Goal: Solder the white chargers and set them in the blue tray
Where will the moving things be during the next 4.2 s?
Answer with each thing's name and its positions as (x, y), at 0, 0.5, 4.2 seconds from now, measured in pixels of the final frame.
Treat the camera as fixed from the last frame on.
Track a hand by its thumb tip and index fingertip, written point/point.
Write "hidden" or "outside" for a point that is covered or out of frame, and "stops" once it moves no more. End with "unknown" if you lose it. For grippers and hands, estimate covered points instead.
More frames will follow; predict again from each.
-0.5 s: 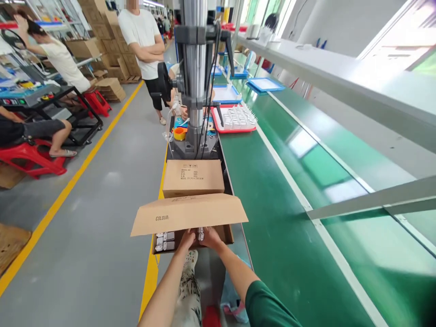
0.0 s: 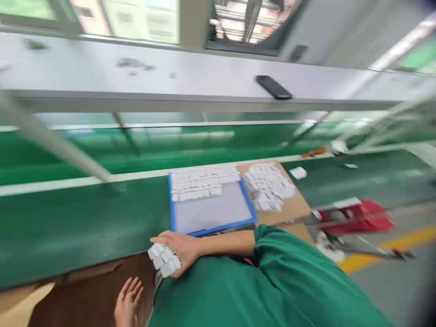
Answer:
bunch of small white boxes: (164, 259) (317, 224) (300, 204)
left hand: (138, 284)/(135, 277) (170, 224)/(169, 221) (214, 266)/(213, 260)
right hand: (170, 280)/(149, 244) (305, 223)/(339, 218) (256, 239)/(251, 232)

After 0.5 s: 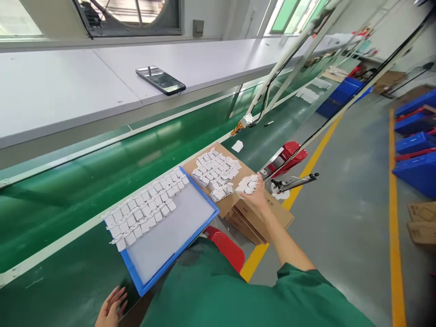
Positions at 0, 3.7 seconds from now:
bunch of small white boxes: (247, 185) (235, 171)
left hand: (119, 295)/(119, 290) (199, 276)/(196, 271)
right hand: (238, 193)/(255, 174) (221, 220)/(215, 216)

